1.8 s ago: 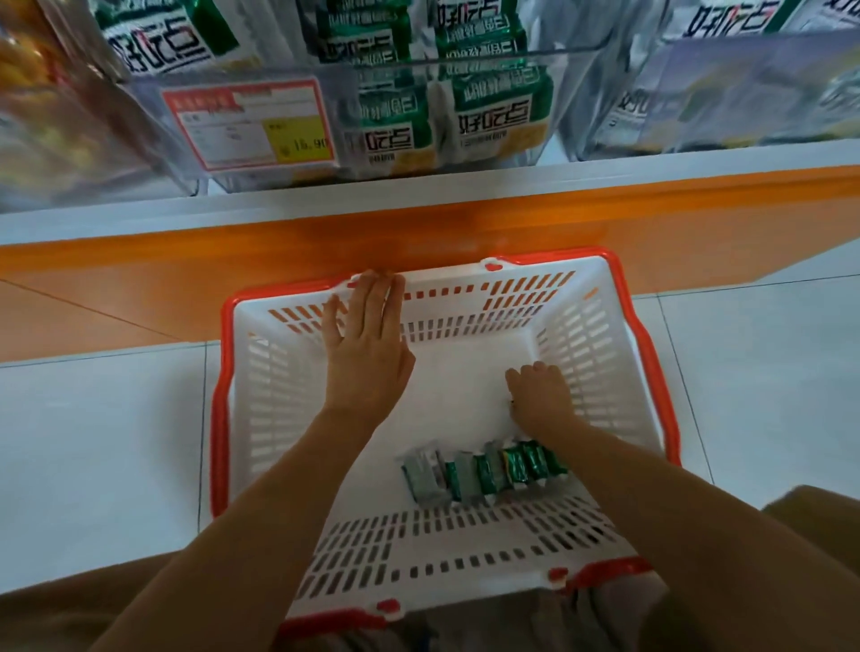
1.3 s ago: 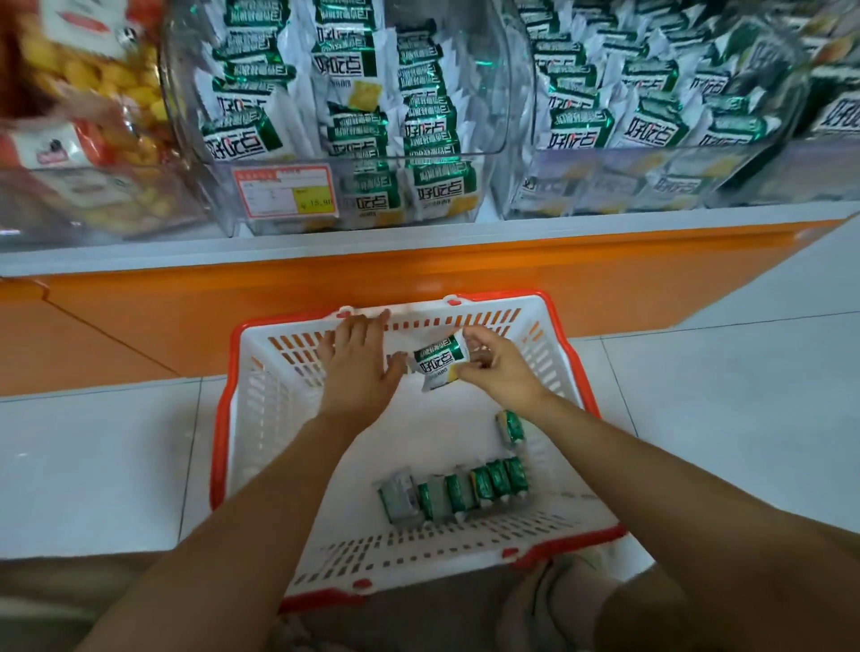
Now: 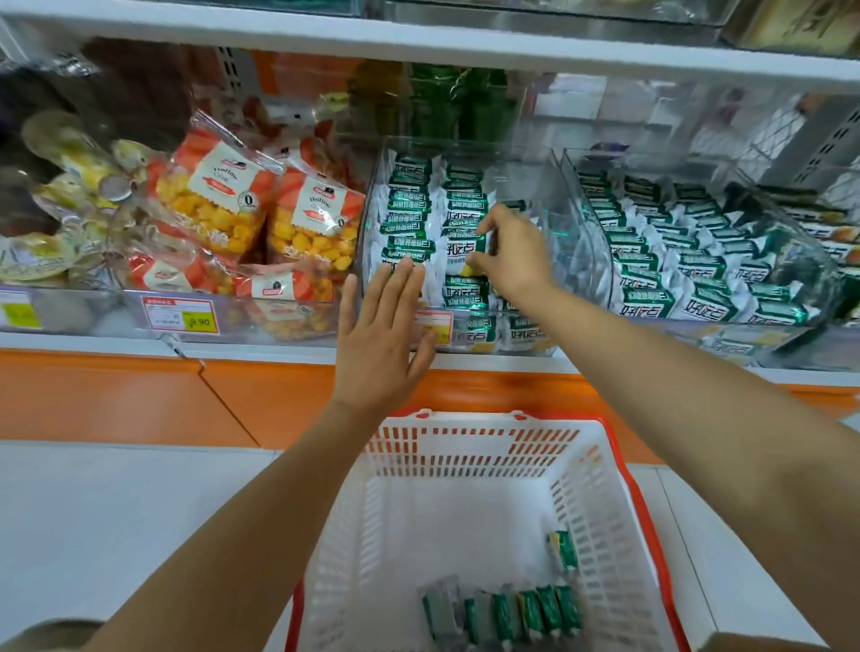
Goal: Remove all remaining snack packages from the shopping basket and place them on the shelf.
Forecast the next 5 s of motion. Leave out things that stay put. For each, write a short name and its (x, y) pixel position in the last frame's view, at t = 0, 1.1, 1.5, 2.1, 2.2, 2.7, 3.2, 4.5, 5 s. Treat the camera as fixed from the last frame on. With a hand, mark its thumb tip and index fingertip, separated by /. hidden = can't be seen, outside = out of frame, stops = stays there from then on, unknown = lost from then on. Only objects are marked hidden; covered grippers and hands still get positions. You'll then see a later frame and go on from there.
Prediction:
green and white cracker packet: (507, 616) (507, 616) (507, 616) (504, 592) (493, 556) (477, 438) (485, 375) (466, 274) (466, 274)
left hand: (430, 324)/(414, 267) (460, 460)/(456, 410) (438, 453)/(425, 402) (431, 455)/(423, 405) (434, 453)/(424, 401) (467, 437)/(448, 425) (471, 386)/(451, 345) (419, 372)/(426, 301) (452, 447)/(449, 387)
right hand: (465, 257)/(482, 235) (496, 438)/(499, 430) (482, 540)/(487, 536) (493, 561)/(498, 560) (493, 536)/(500, 539) (506, 449)/(510, 446) (488, 379)/(493, 351) (483, 270)/(506, 234) (490, 446)/(499, 441)

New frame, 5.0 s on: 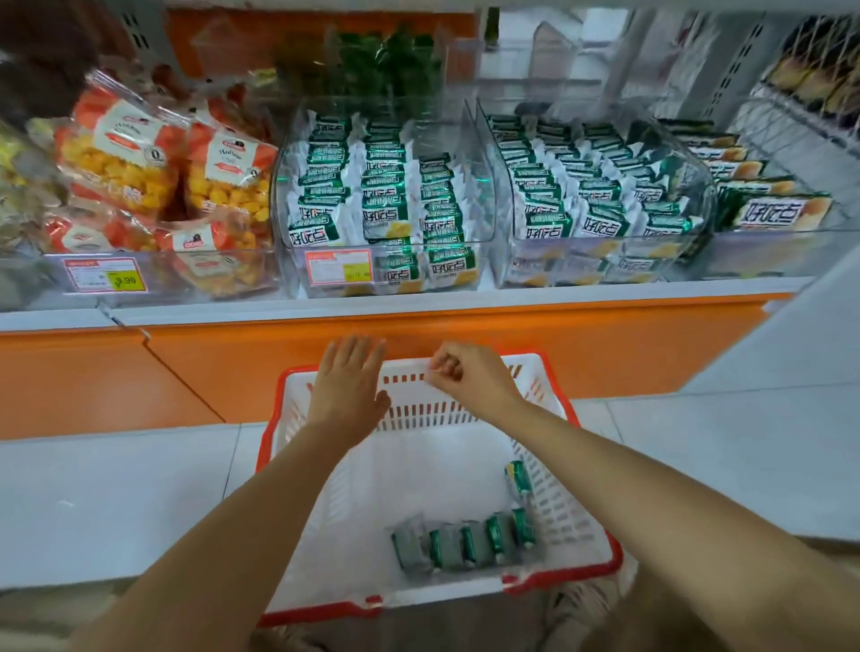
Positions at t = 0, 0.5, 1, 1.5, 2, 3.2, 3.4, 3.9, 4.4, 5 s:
green and white cracker packet: (445, 546) (445, 546) (440, 536) (415, 401) (412, 344) (383, 219) stops
left hand: (393, 383)/(385, 328) (367, 405)/(354, 358) (365, 407)/(355, 359) (381, 383)/(379, 410) (398, 337)/(398, 327) (346, 290)/(334, 229) (347, 296)/(333, 229) (389, 369)/(381, 338) (358, 397)/(332, 350) (352, 400)/(330, 360)
right hand: (424, 375)/(432, 370) (423, 500)/(433, 497) (437, 506)/(444, 513) (442, 389)/(439, 384) (420, 342)/(424, 309) (385, 217)/(399, 203) (387, 227)/(401, 198) (413, 338)/(414, 331) (418, 479)/(421, 477) (423, 524)/(426, 519)

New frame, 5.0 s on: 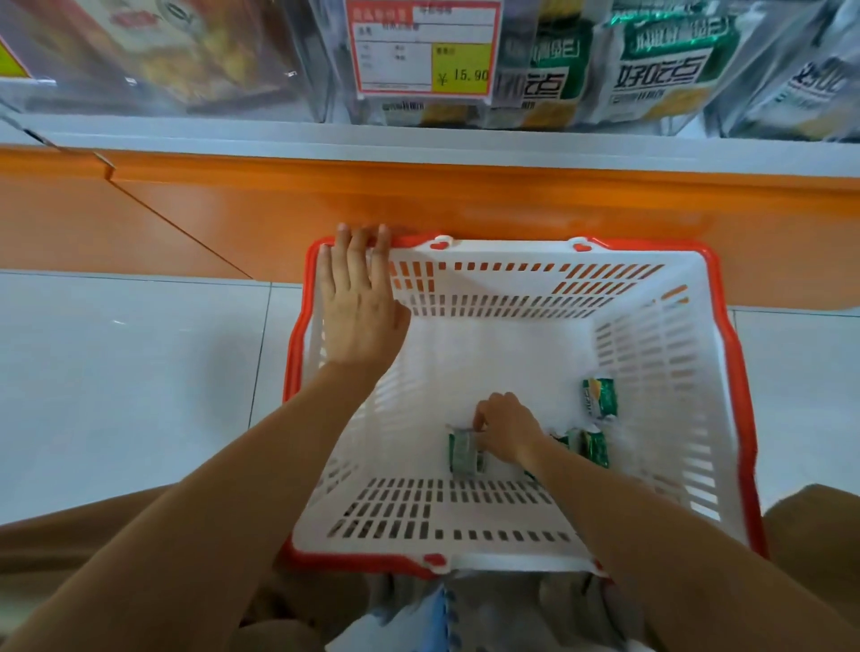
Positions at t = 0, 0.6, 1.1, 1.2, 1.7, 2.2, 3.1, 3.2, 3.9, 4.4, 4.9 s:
green and white cracker packet: (465, 452) (476, 383) (539, 304) (550, 269) outside outside outside stops
green and white cracker packet: (539, 461) (539, 461) (539, 461) (539, 461) (539, 461) (539, 461) (539, 461) (539, 461) (521, 402) (578, 281) (810, 50)
left hand: (410, 291)/(381, 230) (483, 388)/(483, 311) (523, 319)/(519, 286) (530, 286)/(530, 235) (435, 96)/outside (430, 122)/outside (498, 296)/(493, 213) (487, 293)/(474, 213) (468, 306)/(465, 236) (568, 275)/(559, 286) (735, 91)/(729, 14)
right hand: (478, 429)/(481, 421) (491, 369)/(501, 362) (542, 335)/(555, 281) (547, 303)/(553, 237) outside outside (553, 378)/(553, 374) (537, 389)/(539, 394) (527, 382)/(528, 384) (621, 302)/(631, 293) (831, 65)/outside

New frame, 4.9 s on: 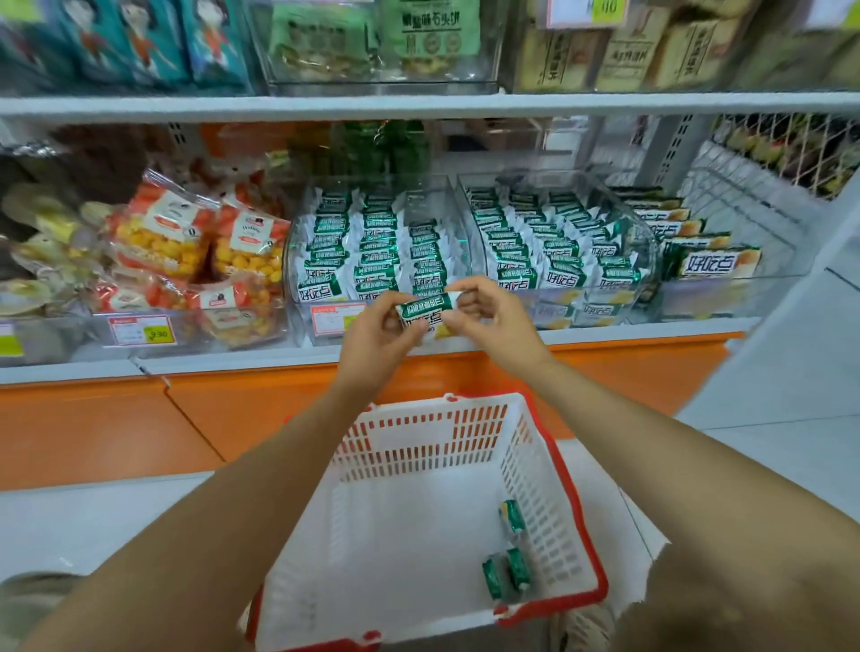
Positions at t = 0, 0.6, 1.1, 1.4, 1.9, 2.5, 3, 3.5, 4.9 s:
green and white cracker packet: (429, 313) (422, 208) (419, 211) (415, 210) (414, 208) (422, 204) stops
green and white cracker packet: (512, 518) (512, 518) (512, 518) (512, 518) (512, 518) (512, 518) (512, 518) (512, 518) (468, 442)
left hand: (425, 322)/(418, 305) (419, 213)/(409, 199) (420, 212)/(406, 199) (415, 213)/(411, 198) (417, 210)/(405, 192) (413, 194)/(408, 190) (448, 250)/(449, 250) (484, 436)/(482, 433) (455, 417)/(453, 431)
right hand: (442, 315)/(445, 292) (452, 236)/(457, 207) (452, 230)/(449, 213) (453, 231)/(451, 217) (454, 230)/(450, 216) (456, 224)/(452, 205) (508, 303)/(496, 302) (537, 446)/(531, 410) (486, 447)/(482, 419)

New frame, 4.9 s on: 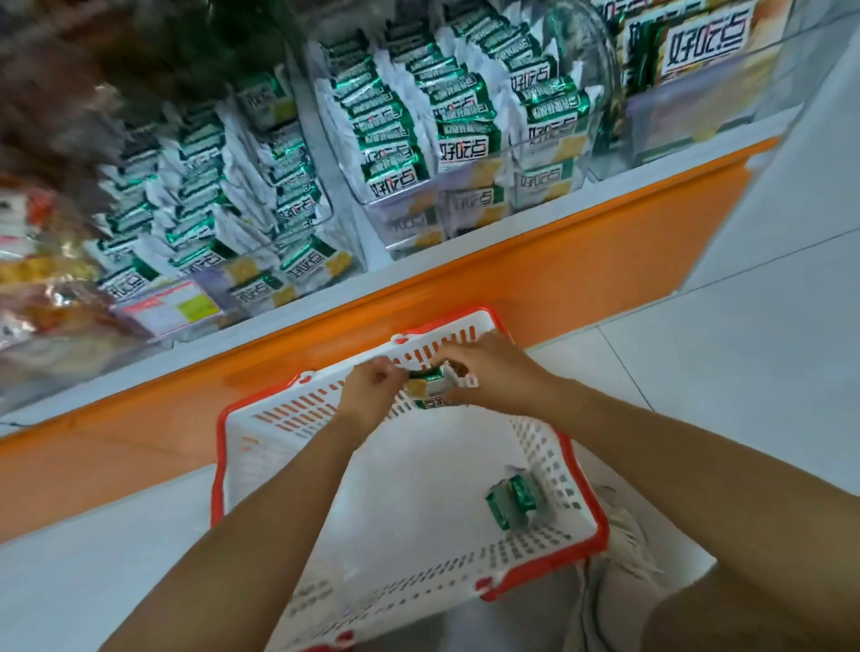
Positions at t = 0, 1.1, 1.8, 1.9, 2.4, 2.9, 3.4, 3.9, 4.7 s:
green and white cracker packet: (431, 386) (196, 131) (269, 99) (264, 101) (271, 105) (269, 114) stops
green and white cracker packet: (504, 505) (504, 505) (504, 505) (504, 505) (504, 505) (504, 505) (504, 505) (504, 505) (464, 433)
left hand: (401, 367)/(405, 383) (209, 150)/(189, 122) (271, 106)/(258, 85) (272, 111)/(257, 89) (272, 107)/(248, 90) (238, 90)/(235, 93) (351, 261)/(359, 265) (472, 468)/(473, 465) (446, 429)/(447, 447)
right hand: (437, 401)/(428, 365) (256, 146)/(259, 104) (273, 151)/(273, 98) (275, 154)/(274, 102) (277, 154)/(283, 119) (270, 132)/(257, 84) (450, 327)/(439, 300) (494, 386)/(485, 344) (467, 420)/(456, 376)

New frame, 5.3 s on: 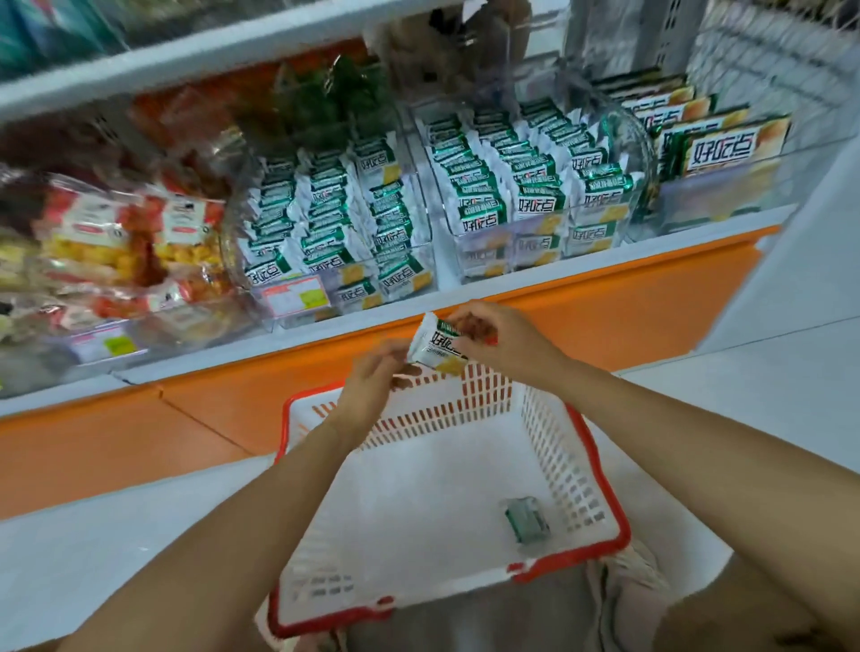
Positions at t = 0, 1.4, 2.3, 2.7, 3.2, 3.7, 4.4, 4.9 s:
green and white cracker packet: (439, 345) (381, 166) stops
green and white cracker packet: (525, 519) (525, 519) (525, 519) (525, 519) (525, 519) (535, 525) (474, 410) (431, 303)
left hand: (397, 359)/(421, 350) (386, 164)/(365, 157) (385, 160)/(385, 166) (491, 343)/(492, 346) (511, 491)/(504, 481) (524, 514)/(518, 508) (460, 382)/(464, 372) (420, 310)/(421, 300)
right hand: (452, 339)/(446, 323) (405, 196)/(403, 169) (441, 210)/(433, 206) (532, 363)/(523, 345) (536, 392)/(528, 372) (537, 394)/(532, 379) (489, 408)/(470, 375) (424, 311)/(418, 284)

